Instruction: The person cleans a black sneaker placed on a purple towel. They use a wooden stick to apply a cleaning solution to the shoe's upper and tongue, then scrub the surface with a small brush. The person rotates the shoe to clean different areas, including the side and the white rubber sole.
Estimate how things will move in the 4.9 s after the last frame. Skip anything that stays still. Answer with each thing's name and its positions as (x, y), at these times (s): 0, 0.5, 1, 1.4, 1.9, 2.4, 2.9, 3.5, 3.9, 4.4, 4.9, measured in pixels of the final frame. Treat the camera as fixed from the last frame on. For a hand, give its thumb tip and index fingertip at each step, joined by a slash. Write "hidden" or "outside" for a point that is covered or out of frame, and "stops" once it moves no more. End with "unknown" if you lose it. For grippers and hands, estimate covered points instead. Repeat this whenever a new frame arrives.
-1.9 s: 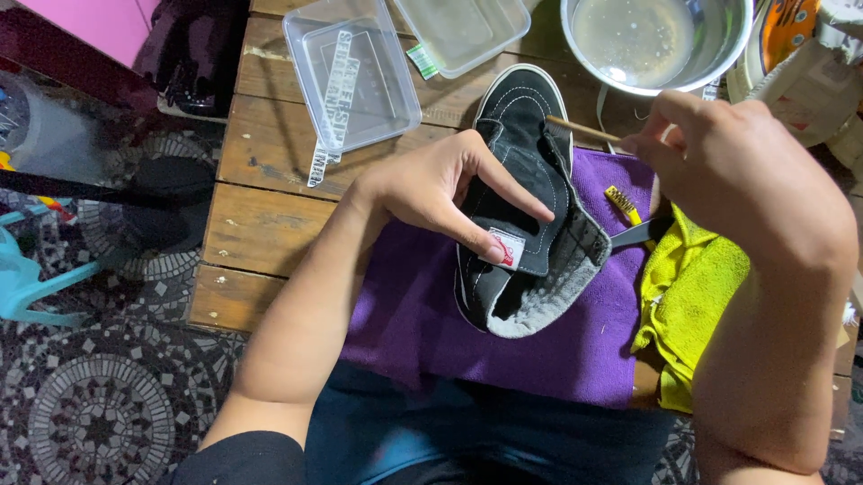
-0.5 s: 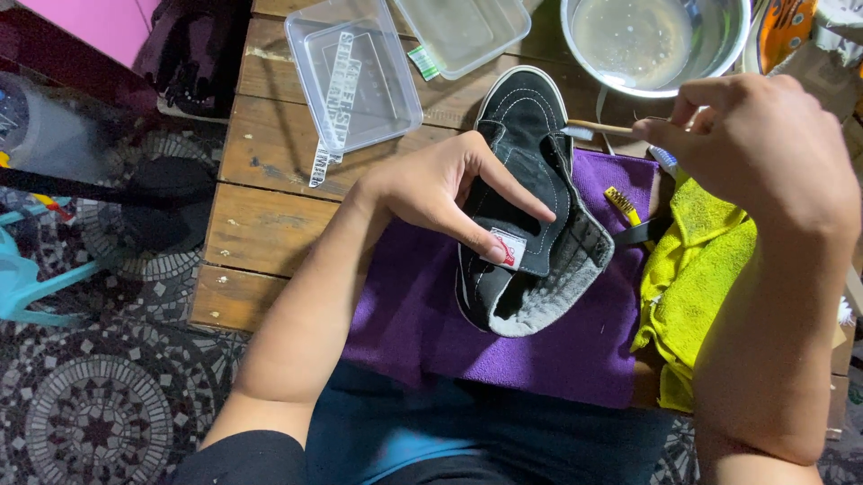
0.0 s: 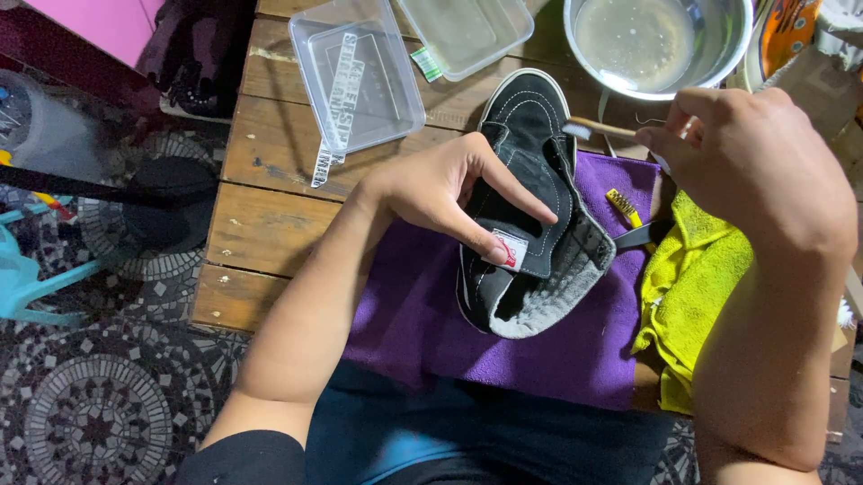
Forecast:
wooden toothbrush: (631, 135) (620, 153) (599, 129) (607, 146) (585, 136) (601, 133) (587, 93) (561, 111) (594, 111) (663, 139) (656, 196)
black-handled brush with white head: (636, 237) (636, 237) (636, 237) (636, 237) (636, 237) (636, 237) (636, 237) (636, 237) (636, 237) (636, 237) (626, 255)
left hand: (503, 265)/(555, 218) (505, 265)/(555, 218) (505, 265)/(554, 216) (505, 266)/(552, 217) (504, 263)/(552, 214) (503, 261)/(552, 215) (504, 265)/(555, 218) (505, 265)/(554, 218) (505, 265)/(555, 218) (549, 237)/(560, 220) (533, 219)/(491, 128)
right hand: (645, 138)/(676, 149) (642, 177)/(644, 161) (621, 140)/(628, 159) (626, 171)/(624, 159) (600, 160)/(613, 152) (625, 164)/(624, 148) (614, 95)/(599, 114) (600, 119)/(572, 120) (633, 118)/(624, 126) (702, 157)/(701, 139) (616, 274)/(621, 239)

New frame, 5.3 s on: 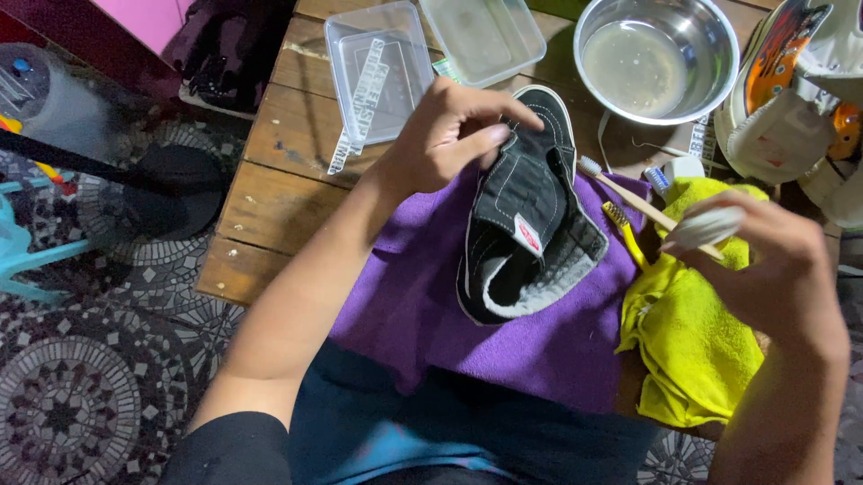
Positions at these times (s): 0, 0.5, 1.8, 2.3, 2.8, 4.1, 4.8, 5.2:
black high-top sneaker: (529, 209) (529, 195) (533, 176) (545, 181) (544, 183) (552, 165) stops
black-handled brush with white head: (721, 229) (602, 127) (609, 138) (591, 159) (588, 166) (583, 123) (573, 149) (588, 147)
left hand: (507, 129)/(540, 131) (511, 172)/(526, 135) (496, 148)/(491, 167) (528, 226)/(531, 230) (523, 231)/(517, 236) (541, 201)/(523, 210) (542, 205)/(529, 207) (561, 220)/(528, 207)
right hand: (670, 248)/(674, 242) (574, 149)/(560, 141) (593, 167)/(587, 144) (576, 192)/(571, 173) (577, 199)/(582, 178) (563, 146)/(590, 135) (551, 172)/(583, 159) (569, 162)/(598, 154)

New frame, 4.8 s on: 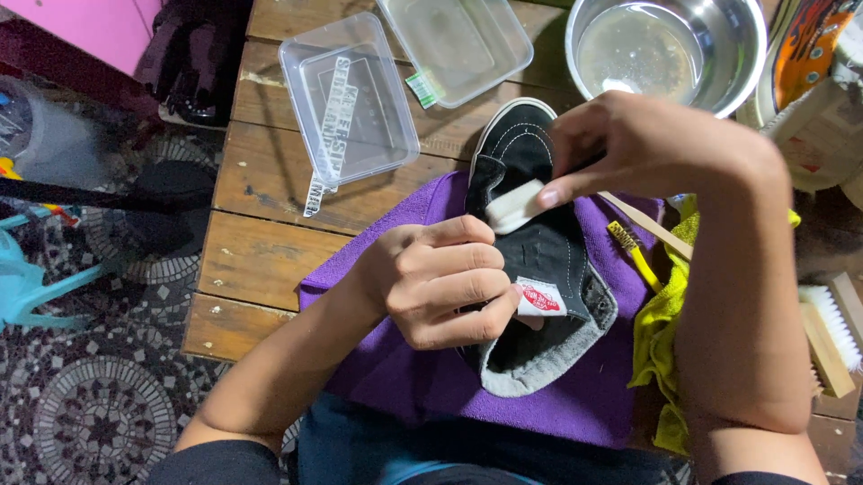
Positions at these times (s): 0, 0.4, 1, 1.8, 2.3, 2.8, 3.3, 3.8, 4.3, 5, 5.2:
black high-top sneaker: (534, 248) (535, 250) (536, 251) (533, 250) (536, 251) (536, 252) (533, 253) (503, 279) (494, 294) (486, 304) (505, 285)
black-handled brush with white head: (566, 179) (583, 181) (594, 152) (590, 174) (590, 169) (601, 151) (600, 124) (572, 166) (555, 205) (619, 375) (684, 296)
left hand: (521, 305)/(509, 294) (545, 317)/(507, 296) (547, 316)/(507, 299) (531, 310)/(508, 295) (544, 315)/(510, 296) (543, 310)/(507, 291) (540, 305)/(508, 297) (521, 326)/(495, 310) (434, 212)/(476, 160) (505, 318)/(514, 273) (527, 298)/(518, 285)
right hand: (541, 211)/(578, 193) (561, 203)/(594, 192) (563, 168)/(599, 150) (589, 189)/(606, 186) (592, 185)/(602, 179) (607, 173)/(612, 168) (611, 142)/(623, 131) (556, 166)/(550, 148) (527, 214)/(527, 173) (620, 368)/(612, 350) (741, 330)/(697, 251)

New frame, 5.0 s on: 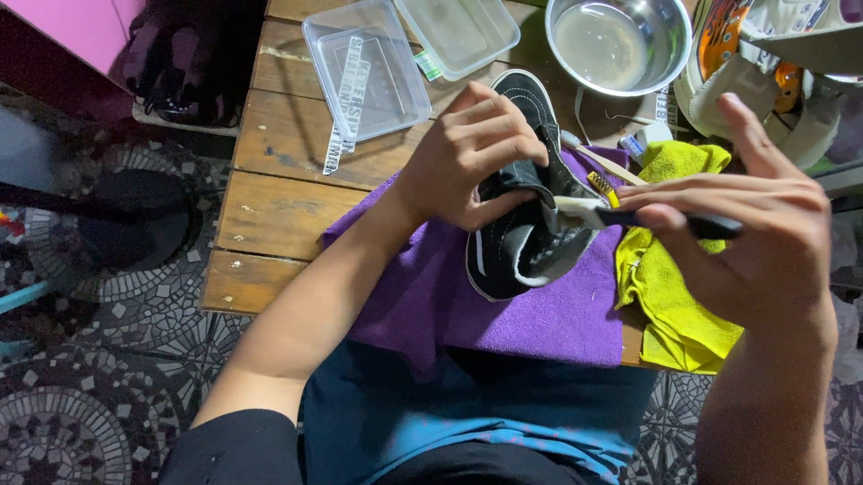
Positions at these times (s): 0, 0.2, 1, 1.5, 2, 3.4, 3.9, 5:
black high-top sneaker: (523, 189) (530, 186) (538, 173) (531, 171) (537, 170) (541, 167) (556, 201) (558, 201)
black-handled brush with white head: (634, 218) (673, 153) (608, 82) (606, 104) (575, 126) (566, 114) (585, 132) (573, 130)
left hand: (542, 192)/(543, 163) (548, 195)/(541, 184) (543, 149)/(534, 111) (527, 117)/(508, 103) (537, 147)/(535, 149) (548, 134)/(532, 158) (570, 175)/(549, 197) (576, 170)/(556, 189)
right hand: (636, 206)/(625, 207) (718, 149)/(676, 130) (627, 109)/(606, 85) (613, 99)/(605, 115) (579, 120)/(580, 131) (552, 115)/(567, 112) (573, 137)/(588, 127) (559, 134)/(576, 126)

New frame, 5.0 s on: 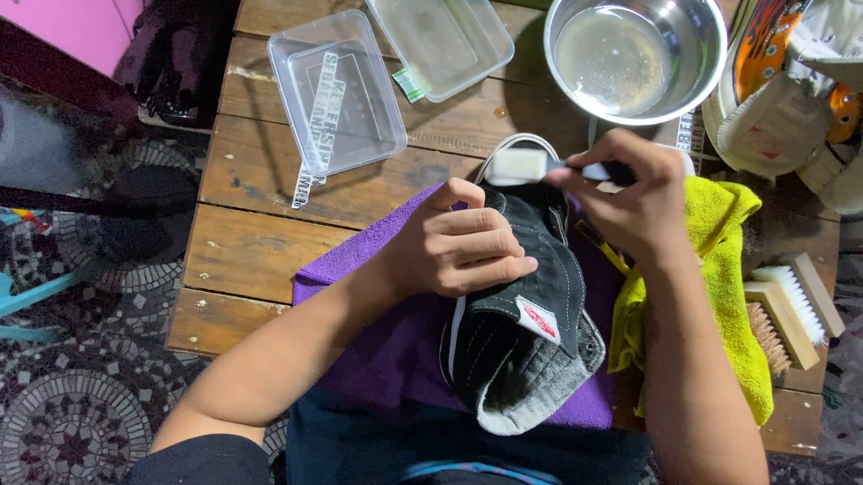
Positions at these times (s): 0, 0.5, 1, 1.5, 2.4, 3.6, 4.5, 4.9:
black-handled brush with white head: (566, 170) (587, 158) (593, 165) (587, 179) (598, 170) (590, 171) (563, 198) (556, 198)
left hand: (540, 256)/(523, 265) (532, 257)/(529, 267) (530, 261)/(528, 268) (530, 260)/(525, 267) (510, 261)/(504, 261) (499, 237)/(467, 232) (520, 268)/(516, 270) (516, 271)/(542, 269)
right hand: (549, 174)/(569, 166) (565, 161)/(596, 159) (571, 171)/(602, 167) (571, 191)/(595, 188) (585, 174)/(610, 175) (575, 171)/(596, 162) (554, 202)/(573, 189) (543, 199)/(566, 188)

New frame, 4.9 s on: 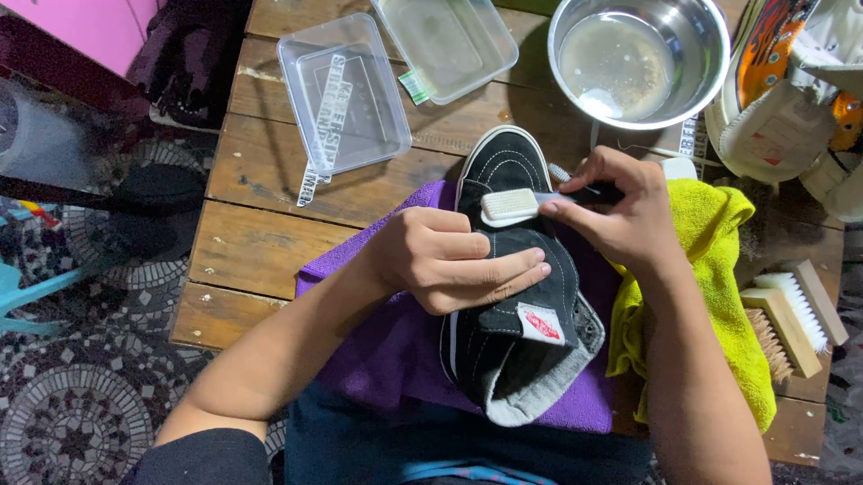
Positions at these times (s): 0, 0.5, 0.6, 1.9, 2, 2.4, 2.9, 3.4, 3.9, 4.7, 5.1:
black-handled brush with white head: (556, 201) (570, 161) (567, 174) (571, 159) (562, 188) (560, 172) (565, 153) (531, 171) (592, 145) (588, 186) (580, 174)
left hand: (513, 269)/(538, 268) (511, 267)/(540, 265) (510, 269)/(541, 265) (515, 275)/(541, 263) (515, 273)/(538, 262) (519, 266)/(536, 260) (519, 268)/(535, 262) (512, 266)/(531, 261) (517, 265)/(532, 259) (521, 291)/(532, 283) (513, 293)/(524, 282)
right hand: (543, 201)/(566, 191) (555, 161)/(590, 161) (552, 173)/(587, 169) (565, 157)/(590, 157) (553, 185)/(575, 178) (549, 169)/(571, 166) (553, 153)/(587, 155) (529, 177)/(545, 169) (587, 142)/(607, 147) (577, 150)/(594, 183) (585, 134)/(607, 168)

